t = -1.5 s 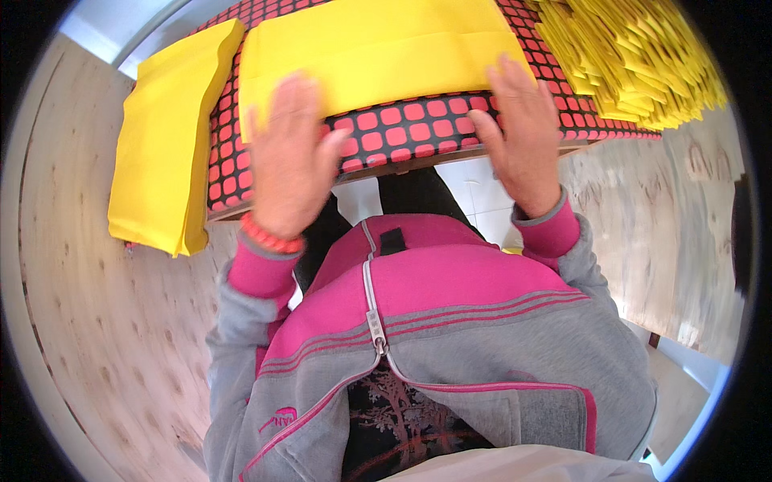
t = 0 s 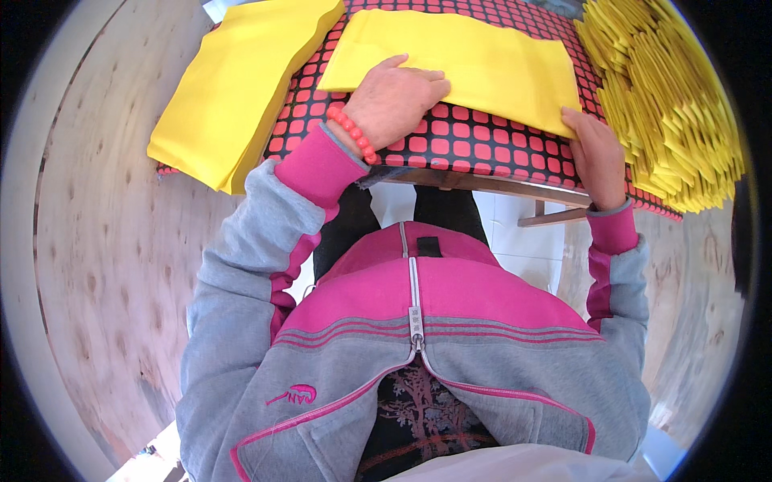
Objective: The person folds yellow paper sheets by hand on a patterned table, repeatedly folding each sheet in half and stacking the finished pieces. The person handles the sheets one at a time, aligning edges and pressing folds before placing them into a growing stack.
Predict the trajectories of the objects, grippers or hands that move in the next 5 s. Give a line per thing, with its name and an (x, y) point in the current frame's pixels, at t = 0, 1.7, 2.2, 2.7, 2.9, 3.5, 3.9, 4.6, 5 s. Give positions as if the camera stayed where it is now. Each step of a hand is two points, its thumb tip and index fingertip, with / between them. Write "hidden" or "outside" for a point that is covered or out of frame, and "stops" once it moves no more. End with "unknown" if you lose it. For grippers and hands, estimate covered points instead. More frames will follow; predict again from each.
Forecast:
folded yellow paper with pink stripe: (456, 63) (442, 150) (471, 121) (471, 115) (496, 111) (478, 105) (472, 93) (454, 94) (473, 92)
left hand: (415, 95)/(442, 82) (343, 134)/(362, 123) (408, 96)/(422, 76) (392, 197)/(409, 121) (376, 153)/(399, 120) (349, 116)/(352, 105) (336, 101)/(334, 88) (336, 108)/(330, 107) (329, 101)/(327, 100)
right hand: (577, 137)/(567, 110) (487, 190)/(482, 176) (448, 167)/(451, 161) (457, 155)/(456, 144) (457, 146)/(459, 140) (583, 154)/(579, 133) (582, 117)/(576, 102) (587, 120)/(589, 100) (578, 114)/(584, 94)

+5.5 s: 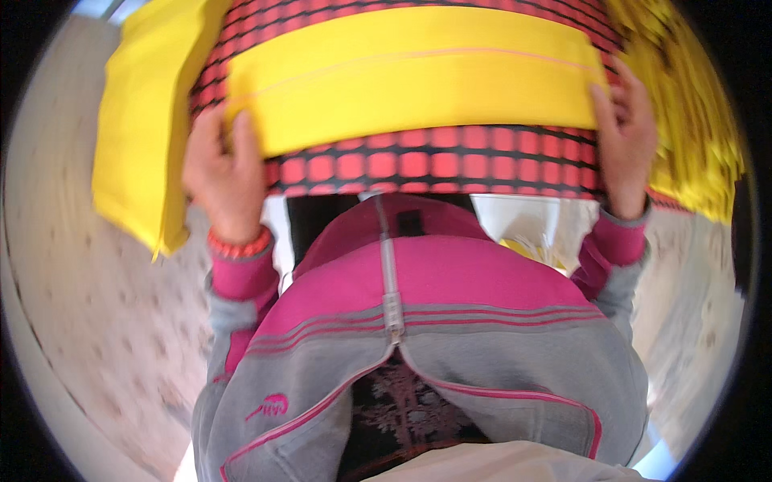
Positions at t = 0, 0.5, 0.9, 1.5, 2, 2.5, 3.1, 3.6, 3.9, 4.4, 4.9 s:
folded yellow paper with pink stripe: (416, 70) (402, 70) (419, 69) (459, 62) (466, 65) (458, 72) (455, 71) (463, 73) (450, 75) (406, 78) (410, 74)
left hand: (239, 113)/(236, 106) (243, 115)/(227, 97) (410, 123)/(405, 50) (459, 129)/(451, 54) (453, 116)/(459, 55) (454, 118)/(457, 56) (458, 114)/(459, 54) (456, 114)/(459, 56) (457, 109)/(469, 53) (371, 165)/(349, 125) (346, 171)/(305, 104)
right hand: (593, 86)/(605, 61) (593, 89)/(605, 61) (590, 88)/(603, 63) (574, 98)/(601, 66) (497, 157)/(524, 134) (526, 130)/(558, 112) (558, 140)/(585, 125) (522, 158)/(552, 119) (531, 129)/(545, 83) (514, 85)/(529, 33) (511, 88)/(527, 34)

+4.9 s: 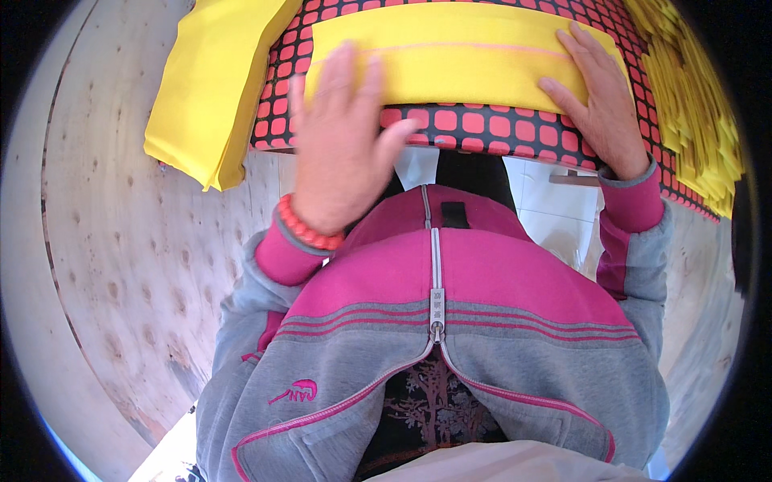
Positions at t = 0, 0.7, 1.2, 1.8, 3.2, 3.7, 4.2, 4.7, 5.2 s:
folded yellow paper with pink stripe: (470, 54) (480, 56) (490, 51) (486, 52) (456, 217) (443, 1) outside (433, 17) (420, 30)
left hand: (411, 128)/(382, 64) (405, 64)/(372, 18) unknown
right hand: (553, 78)/(565, 33) (547, 87)/(572, 39) (448, 47)/(454, 14) (558, 43)/(558, 34) (532, 104)/(478, 127) unknown

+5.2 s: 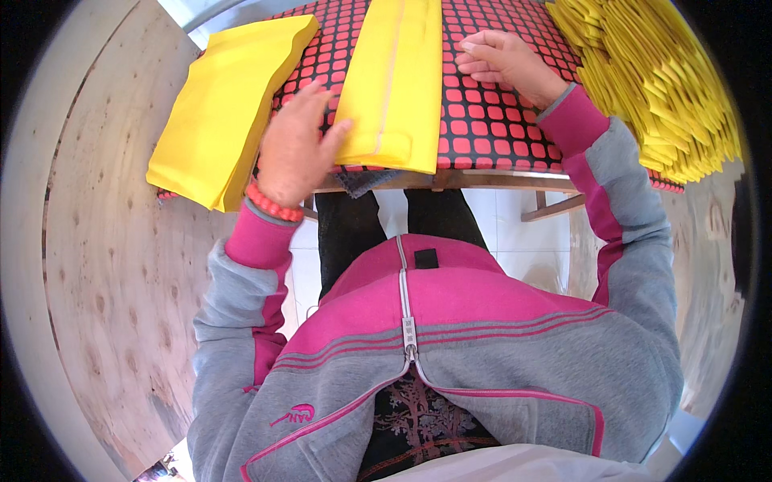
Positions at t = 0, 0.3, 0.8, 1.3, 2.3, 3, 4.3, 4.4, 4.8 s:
folded yellow paper with pink stripe: (394, 78) (395, 71) (397, 76) (398, 103) (390, 66) (443, 74) (559, 224) (571, 227) (679, 176)
left hand: (346, 121)/(328, 91) (392, 140)/(397, 92) (406, 176)/(402, 112) (380, 188)/(374, 119) (377, 165)/(382, 134) (454, 177)/(461, 165) (457, 158)/(471, 150) (447, 156)/(461, 149) (492, 84)/(503, 65)
right hand: (466, 45)/(458, 47) (382, 53)/(368, 37) (389, 31)/(375, 18) (396, 3)/outside (392, 91)/(378, 63) (475, 161)/(440, 150) (619, 296)/(624, 257) (626, 296)/(634, 254) (727, 255)/(732, 211)

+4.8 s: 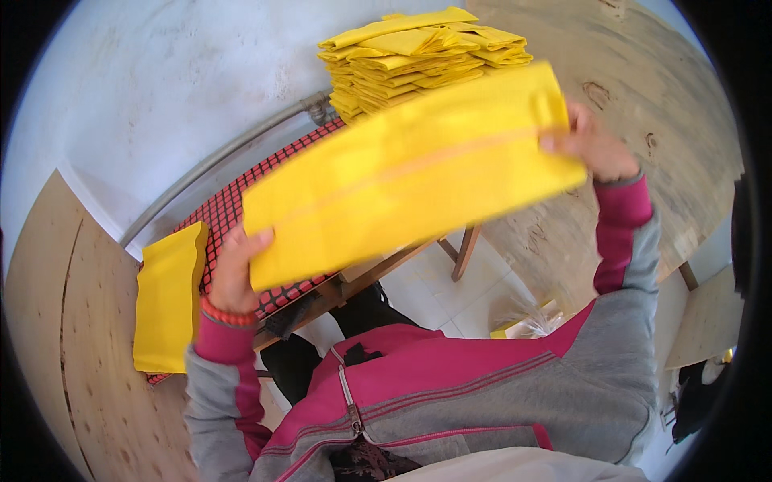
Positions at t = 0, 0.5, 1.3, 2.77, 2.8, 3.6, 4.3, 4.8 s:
folded yellow paper with pink stripe: (410, 171) (422, 9) (418, 34) hidden hidden hidden hidden hidden
flat yellow paper sheet: (166, 299) (166, 299) (166, 299) (166, 299) (166, 299) (175, 327) (183, 330) (178, 322)
left hand: (270, 233)/(286, 211) (352, 17)/(354, 20) (359, 49)/(361, 56) (191, 411)/(190, 402) (190, 409)/(188, 400) (173, 362)/(175, 350) (197, 384)/(183, 357) (188, 381)/(176, 356)
right hand: (540, 144)/(524, 113) (509, 0)/(506, 4) (495, 26)/(494, 29) (299, 310)/(301, 303) (301, 310)/(303, 303) (194, 354)/(179, 351) (211, 358)/(192, 360) (204, 360)/(189, 359)

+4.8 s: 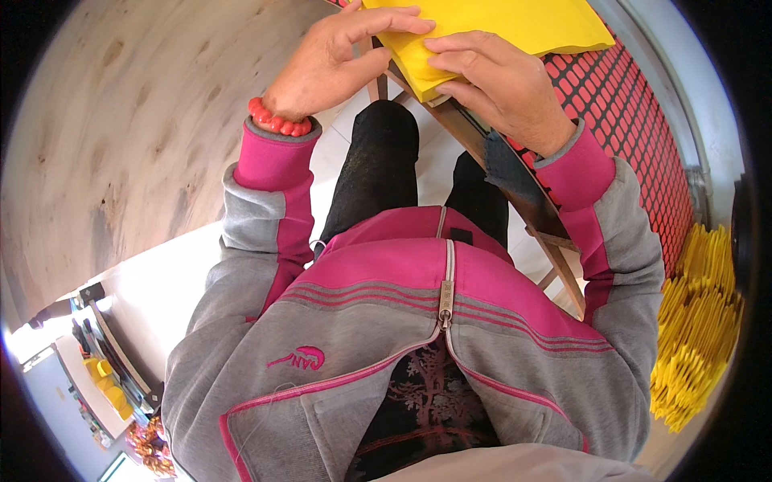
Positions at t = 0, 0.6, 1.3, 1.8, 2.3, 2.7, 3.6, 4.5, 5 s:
flat yellow paper sheet: (482, 18) (484, 21) (477, 17) (416, 58) (456, 31) (460, 24) (459, 6) (478, 17) (475, 20)
left hand: (377, 60)/(423, 28) (378, 63)/(420, 31) (382, 27)/(409, 23) (393, 23)/(412, 26) (390, 26)/(421, 29) (392, 33)/(425, 34) (393, 33)/(427, 35) (388, 37)/(411, 33) (403, 44)/(408, 41)
right hand: (443, 88)/(436, 61) (438, 79)/(431, 60) (446, 62)/(447, 53) (473, 133)/(474, 118) (510, 192)/(516, 185) (502, 208)/(506, 201) (481, 233)/(482, 216) (455, 65)/(449, 56) (453, 67)/(466, 50)

